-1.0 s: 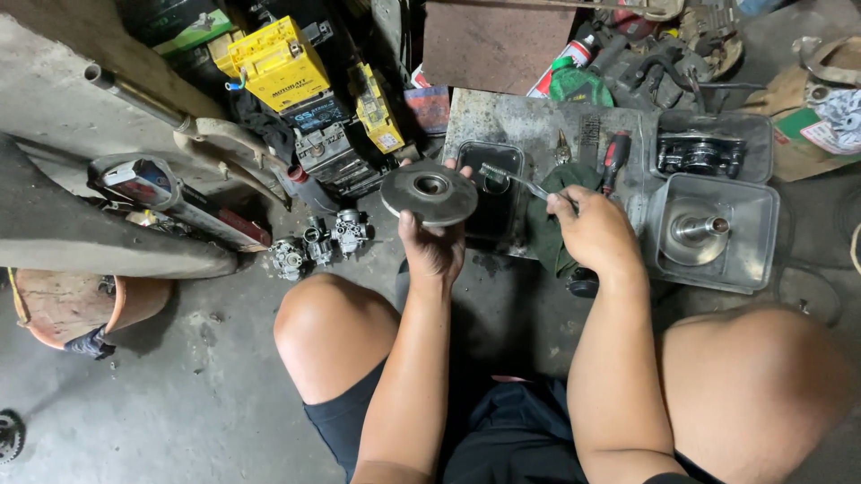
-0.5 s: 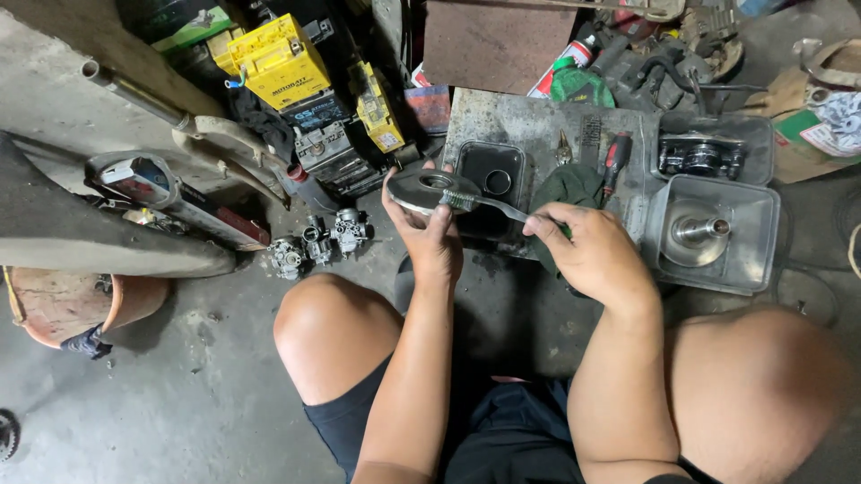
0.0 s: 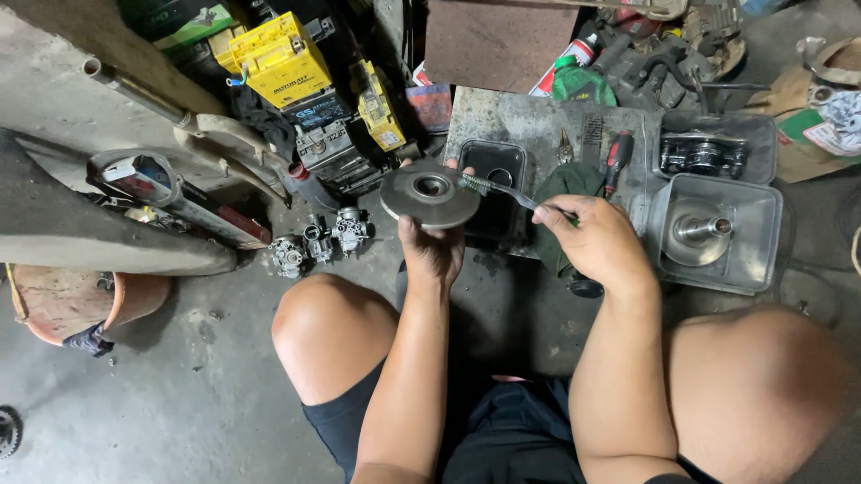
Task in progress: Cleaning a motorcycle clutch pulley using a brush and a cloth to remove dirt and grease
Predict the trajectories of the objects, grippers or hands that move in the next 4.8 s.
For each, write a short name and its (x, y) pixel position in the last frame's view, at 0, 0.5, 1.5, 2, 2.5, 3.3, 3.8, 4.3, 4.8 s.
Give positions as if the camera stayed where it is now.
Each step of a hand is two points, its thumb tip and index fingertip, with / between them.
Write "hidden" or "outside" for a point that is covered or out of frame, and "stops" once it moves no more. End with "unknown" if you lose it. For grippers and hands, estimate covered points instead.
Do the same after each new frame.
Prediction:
round metal clutch pulley disc: (429, 195) (432, 191) (474, 204) (488, 212) (488, 211) (478, 207) (472, 206) (466, 199) (449, 193)
green-handled toothbrush: (519, 198) (513, 215) (507, 217) (520, 192) (516, 191) (510, 184) (516, 205) (509, 201) (516, 200)
left hand: (400, 217)/(402, 162) (422, 212)/(398, 167) (416, 218)/(477, 162) (460, 221)/(490, 177) (474, 230)/(479, 163) (487, 240)/(454, 162) (478, 232)/(456, 155) (496, 232)/(426, 163) (483, 219)/(404, 176)

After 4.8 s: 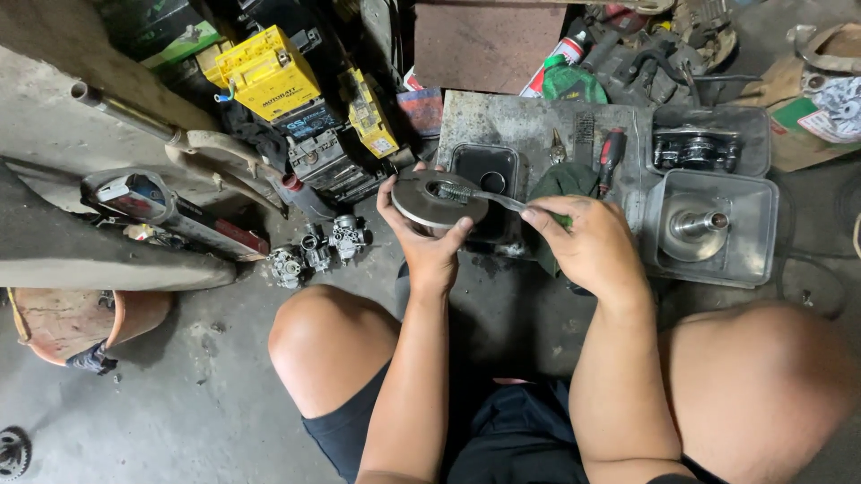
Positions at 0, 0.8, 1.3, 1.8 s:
left hand: (473, 222)/(393, 181) (430, 222)/(384, 174) (380, 235)/(403, 161) (368, 226)/(425, 160)
right hand: (532, 211)/(527, 205) (533, 224)/(526, 224) (541, 204)/(537, 205) (546, 217)/(539, 216)

